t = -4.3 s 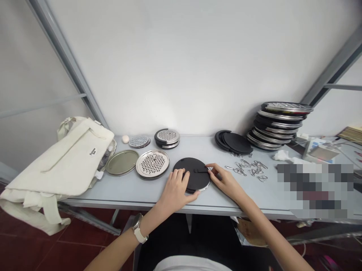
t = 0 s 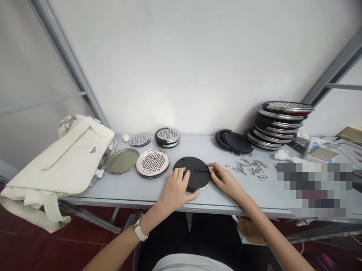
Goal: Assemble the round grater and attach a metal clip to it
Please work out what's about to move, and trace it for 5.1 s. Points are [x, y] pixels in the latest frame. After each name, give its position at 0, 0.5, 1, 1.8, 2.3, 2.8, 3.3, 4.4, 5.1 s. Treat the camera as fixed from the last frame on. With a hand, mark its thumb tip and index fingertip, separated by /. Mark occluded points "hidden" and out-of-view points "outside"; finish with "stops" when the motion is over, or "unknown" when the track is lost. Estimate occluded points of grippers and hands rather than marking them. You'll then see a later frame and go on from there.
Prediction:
left hand: [197, 189]/[192, 172] [198, 189]/[192, 172] [197, 189]/[191, 172] [197, 189]/[191, 172] [197, 189]/[191, 172] [197, 190]/[191, 172] [198, 189]/[192, 172] [201, 196]/[195, 178] [202, 197]/[196, 177]

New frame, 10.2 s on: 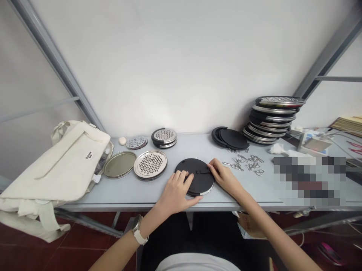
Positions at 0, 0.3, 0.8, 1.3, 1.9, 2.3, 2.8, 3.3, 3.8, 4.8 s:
right hand: [209, 166]/[210, 169] [209, 166]/[211, 169] [209, 165]/[209, 168] [208, 166]/[211, 168] [210, 165]/[212, 171] [210, 166]/[212, 172] [210, 166]/[213, 175] [210, 166]/[212, 174] [209, 166]/[212, 174] [209, 166]/[214, 176]

